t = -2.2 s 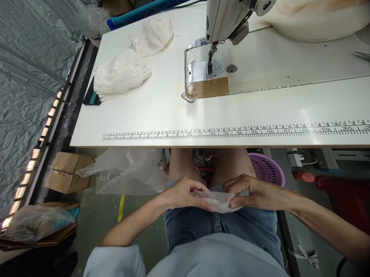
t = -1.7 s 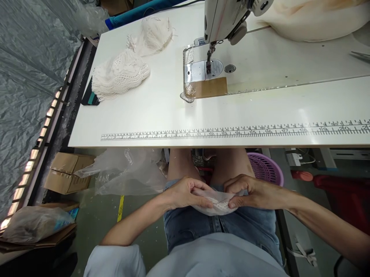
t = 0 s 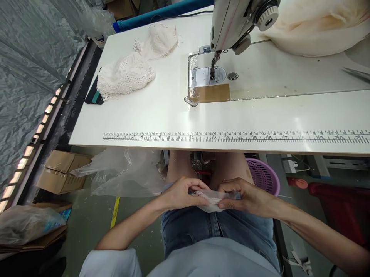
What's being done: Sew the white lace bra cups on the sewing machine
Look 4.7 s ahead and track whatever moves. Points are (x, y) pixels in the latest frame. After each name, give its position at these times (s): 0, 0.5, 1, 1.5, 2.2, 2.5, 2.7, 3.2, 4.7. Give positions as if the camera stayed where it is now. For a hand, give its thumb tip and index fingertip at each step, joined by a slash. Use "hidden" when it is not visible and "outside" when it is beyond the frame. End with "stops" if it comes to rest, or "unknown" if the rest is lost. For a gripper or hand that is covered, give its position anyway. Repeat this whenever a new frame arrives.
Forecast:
left hand: (211, 205)/(212, 194) (210, 207)/(208, 191) (213, 201)/(208, 199) (216, 204)/(213, 203) (214, 203)/(211, 205) (213, 203)/(211, 203) (213, 203)/(212, 204) (216, 203)/(215, 207) (218, 203)/(217, 205)

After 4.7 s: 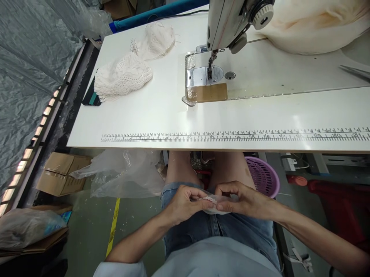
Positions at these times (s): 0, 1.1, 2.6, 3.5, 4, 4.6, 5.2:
white lace bra cup with mesh lining: (214, 204) (210, 183) (214, 204) (217, 203) (216, 206) (212, 205) (211, 205)
left hand: (217, 203)/(216, 205) (200, 181)/(199, 165) (205, 211)/(207, 205) (213, 210)/(213, 202) (207, 214)/(208, 207) (204, 214)/(205, 208) (210, 215)/(208, 211)
right hand: (216, 209)/(221, 210) (213, 180)/(210, 185) (226, 198)/(225, 200) (224, 200)/(223, 201) (227, 208)/(225, 209) (219, 208)/(219, 208) (214, 208)/(216, 211)

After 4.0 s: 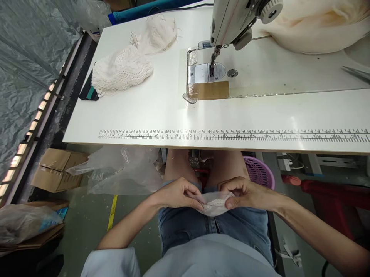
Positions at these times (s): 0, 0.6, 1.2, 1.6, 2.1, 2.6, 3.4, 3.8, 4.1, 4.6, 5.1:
white lace bra cup with mesh lining: (214, 204) (210, 203) (209, 203) (209, 204) (210, 205) (208, 205) (209, 203) (209, 203) (206, 201) (211, 203) (210, 201)
left hand: (205, 211)/(206, 205) (202, 212)/(203, 206) (208, 213)/(206, 209) (205, 212)/(204, 207) (206, 213)/(204, 209) (204, 214)/(202, 209) (209, 213)/(204, 209) (210, 210)/(203, 208) (206, 209)/(199, 208) (216, 210)/(198, 208) (214, 207)/(200, 207)
right hand: (225, 207)/(223, 207) (217, 206)/(217, 206) (212, 206)/(214, 209) (217, 210)/(217, 209) (219, 215)/(214, 207) (215, 211)/(220, 211) (213, 209)/(214, 209) (214, 211)/(214, 208) (212, 205)/(214, 208) (212, 206)/(218, 210) (212, 203)/(218, 206)

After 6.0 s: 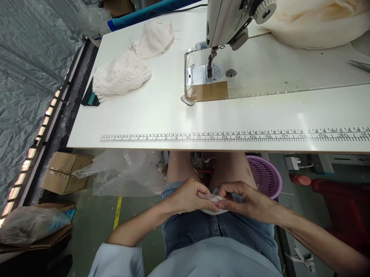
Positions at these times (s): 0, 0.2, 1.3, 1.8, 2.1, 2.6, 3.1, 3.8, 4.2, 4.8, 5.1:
white lace bra cup with mesh lining: (215, 202) (215, 204) (225, 203) (218, 201) stops
scissors with red and yellow handles: (363, 66) (363, 66) outside outside (318, 177) (258, 208) (256, 209) stops
left hand: (226, 213)/(209, 209) (225, 214)/(211, 211) (240, 203)/(222, 199) (225, 200)/(219, 193) (221, 203)/(219, 197) (217, 205)/(218, 200) (219, 205)/(218, 201) (218, 205)/(218, 201) (220, 205)/(218, 200) stops
right hand: (217, 203)/(224, 208) (217, 204)/(223, 209) outside unknown

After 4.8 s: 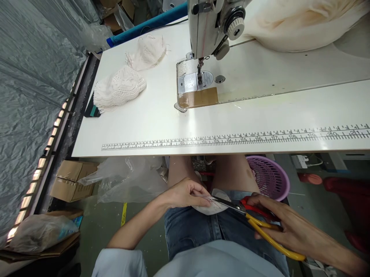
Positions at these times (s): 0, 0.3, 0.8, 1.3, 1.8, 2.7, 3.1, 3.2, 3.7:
scissors with red and yellow handles: (249, 212) (247, 212) (246, 211) (245, 210) (245, 212) (245, 209) (249, 208) (237, 198) (229, 193)
left hand: (216, 207)/(215, 203) (216, 206)/(214, 202) (216, 203)/(214, 199) (216, 203)/(214, 199) (216, 203)/(214, 199) (216, 204)/(214, 200) (219, 207)/(216, 203) (222, 207)/(217, 205) (222, 202)/(219, 205)
right hand: (252, 222)/(243, 207) (251, 224)/(242, 207) (249, 221)/(244, 210) (246, 220)/(242, 208) (247, 220)/(242, 205) (248, 217)/(243, 203) (241, 213)/(242, 199) (229, 208)/(234, 195) (223, 199)/(230, 193)

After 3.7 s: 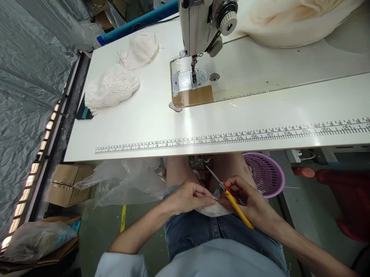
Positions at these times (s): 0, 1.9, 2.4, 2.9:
scissors with red and yellow handles: (227, 192) (242, 209) (246, 202) (244, 211)
right hand: (221, 199)/(228, 192) (240, 218)/(241, 205) (241, 213)/(244, 202) (240, 224)/(242, 206)

